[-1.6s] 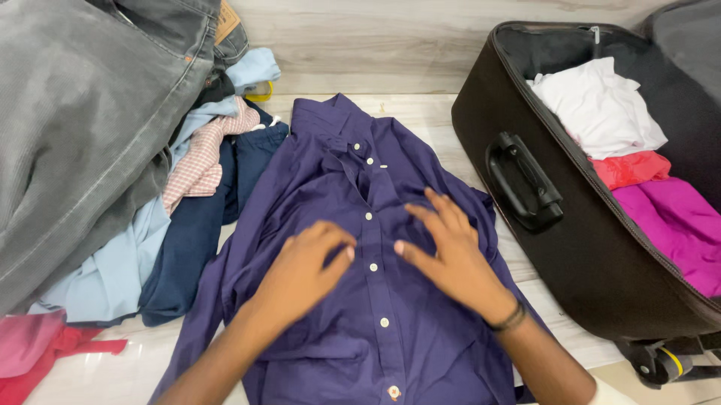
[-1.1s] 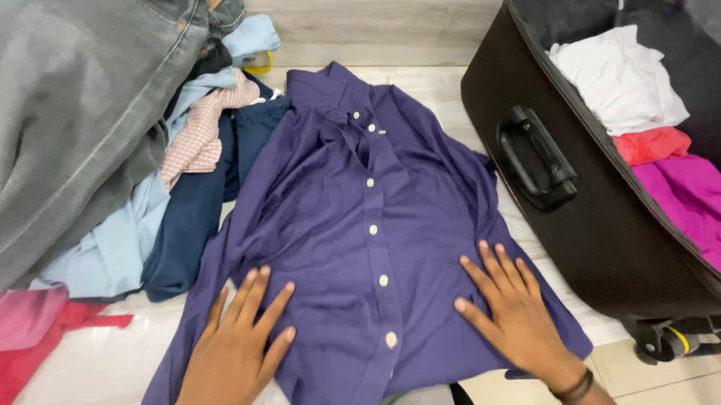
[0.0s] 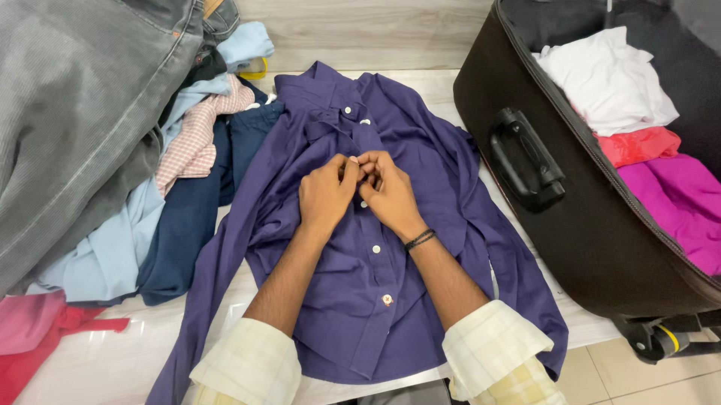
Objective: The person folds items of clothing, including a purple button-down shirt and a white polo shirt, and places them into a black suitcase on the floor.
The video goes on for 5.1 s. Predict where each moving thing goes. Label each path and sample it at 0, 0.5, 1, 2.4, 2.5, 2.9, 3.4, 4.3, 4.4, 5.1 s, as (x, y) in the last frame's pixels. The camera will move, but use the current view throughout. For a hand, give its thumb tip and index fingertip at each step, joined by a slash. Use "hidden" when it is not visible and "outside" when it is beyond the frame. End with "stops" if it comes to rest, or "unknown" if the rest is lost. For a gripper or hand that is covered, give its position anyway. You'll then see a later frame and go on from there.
left hand: (352, 162)/(349, 172) (351, 165)/(348, 171) (351, 170)/(347, 171) (352, 170)/(347, 174) (351, 172)/(346, 173) (335, 155)/(332, 158) (341, 158)/(333, 155) (369, 185)/(361, 188) (371, 186)/(360, 190) (363, 182)/(356, 185)
right hand: (366, 186)/(361, 163) (370, 189)/(367, 170) (364, 179)/(376, 156) (364, 174)/(368, 170) (363, 176)/(364, 172) (401, 157)/(406, 153) (372, 211)/(373, 174) (378, 192)/(380, 169) (379, 190)/(379, 168) (374, 191)/(376, 184)

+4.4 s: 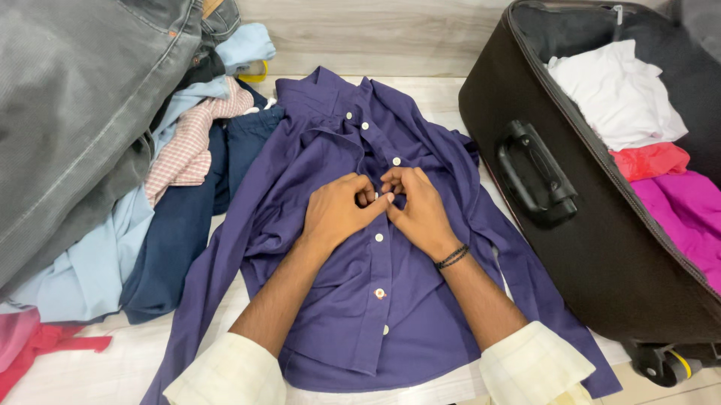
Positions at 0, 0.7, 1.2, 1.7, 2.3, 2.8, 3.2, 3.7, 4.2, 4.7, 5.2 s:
purple button-down shirt: (372, 231) (373, 234) (376, 229) (386, 233) (366, 225) (364, 213) (366, 213) (367, 211) (364, 210) (357, 215) (381, 212)
left hand: (379, 197)/(367, 200) (371, 192)/(363, 195) (373, 190)/(366, 192) (377, 209)/(371, 205) (361, 185)/(350, 191) (358, 188)/(351, 188) (358, 190)/(350, 187) (359, 187)/(353, 183) (355, 191)/(352, 182) (326, 167)/(318, 161) (374, 204)/(373, 193)
right hand: (387, 201)/(388, 178) (382, 202)/(384, 195) (397, 189)/(396, 184) (394, 209)/(397, 189) (362, 205)/(363, 188) (367, 194)/(369, 189) (366, 194)/(368, 188) (369, 191)/(369, 187) (368, 192)/(369, 187) (359, 201)/(361, 198) (408, 170)/(410, 162)

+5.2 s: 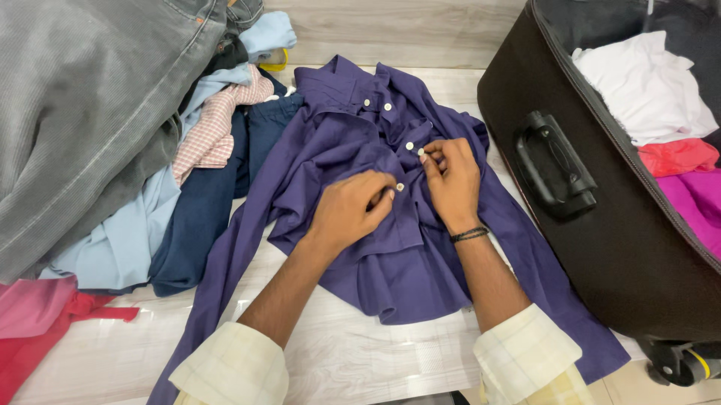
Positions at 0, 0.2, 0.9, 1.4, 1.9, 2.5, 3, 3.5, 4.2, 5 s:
purple button-down shirt: (394, 200) (386, 197) (385, 204) (387, 203) (389, 203) (385, 196) (381, 190) (391, 155) (392, 148) (401, 132)
left hand: (388, 192)/(387, 181) (373, 186)/(374, 182) (379, 188)/(372, 183) (375, 190)/(370, 181) (381, 192)/(373, 184) (365, 175)/(363, 174) (320, 150)/(343, 155) (354, 156)/(366, 173) (374, 194)/(373, 170) (396, 164)/(385, 173)
right hand: (423, 159)/(426, 151) (411, 183)/(404, 165) (386, 194)/(386, 183) (385, 191)/(384, 182) (387, 183)/(388, 175) (396, 174)/(390, 170) (421, 150)/(431, 132) (416, 167)/(421, 157) (393, 164)/(401, 150) (420, 144)/(423, 147)

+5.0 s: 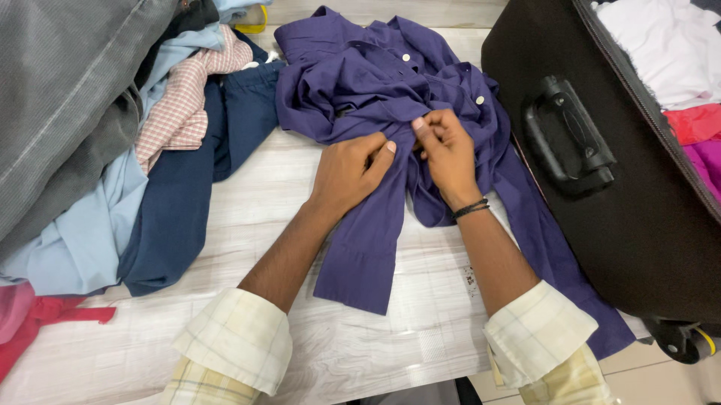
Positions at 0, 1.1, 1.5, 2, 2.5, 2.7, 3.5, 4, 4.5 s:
left hand: (390, 145)/(378, 155) (377, 111)/(375, 91) (377, 144)/(380, 142) (371, 141)/(368, 155) (372, 138)/(368, 153) (381, 145)/(373, 146) (374, 148)/(371, 143) stops
right hand: (415, 123)/(418, 126) (400, 146)/(400, 112) (396, 147)/(409, 127) (389, 153)/(395, 138) (389, 146)/(391, 141) (388, 147)/(390, 144) (387, 155)/(386, 157) (389, 148)/(387, 150) (389, 149)/(386, 151)

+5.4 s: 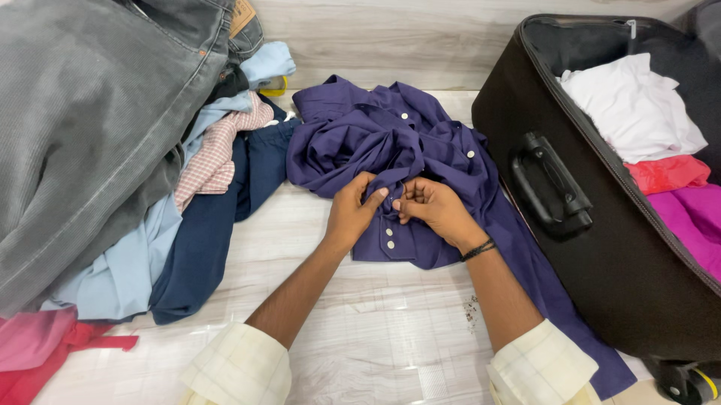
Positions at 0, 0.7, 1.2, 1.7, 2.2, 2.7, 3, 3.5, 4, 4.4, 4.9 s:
left hand: (386, 190)/(382, 187) (389, 192)/(383, 186) (367, 175)/(365, 169) (385, 189)/(362, 152) (375, 181)/(361, 153) (379, 195)/(367, 159) (380, 195)/(372, 162) (376, 190)/(372, 169) (381, 188)/(373, 190) (371, 181)/(370, 183) (386, 184)/(375, 192)
right hand: (396, 204)/(398, 200) (398, 202)/(395, 200) (392, 189)/(401, 182) (385, 196)/(389, 182) (386, 200)/(388, 187) (390, 200)/(390, 190) (391, 202)/(392, 194) (396, 196)/(395, 183) (388, 198)/(388, 187) (381, 203)/(383, 193) (386, 204)/(386, 198)

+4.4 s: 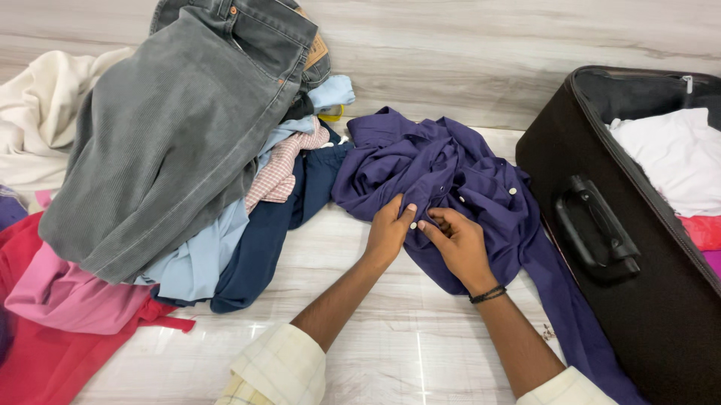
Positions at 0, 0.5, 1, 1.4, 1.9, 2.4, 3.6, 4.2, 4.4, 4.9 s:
purple button-down shirt: (433, 183) (432, 184) (434, 183) (433, 190) (438, 190) (422, 173) (408, 175) (409, 175) (409, 174) (409, 167)
left hand: (414, 204)/(413, 206) (429, 209)/(417, 215) (429, 206)/(418, 212) (395, 215)/(399, 194) (377, 318)/(376, 304) (398, 212)/(407, 200) (420, 221)/(429, 208) (426, 225)/(425, 193) (423, 217)/(418, 181) (427, 218)/(418, 207)
right hand: (422, 226)/(425, 218) (426, 228)/(427, 223) (429, 223)/(426, 219) (468, 204)/(470, 193) (527, 324)/(540, 282) (427, 234)/(428, 216) (431, 220)/(463, 179) (455, 220)/(453, 187) (426, 238)/(433, 194) (445, 207)/(453, 195)

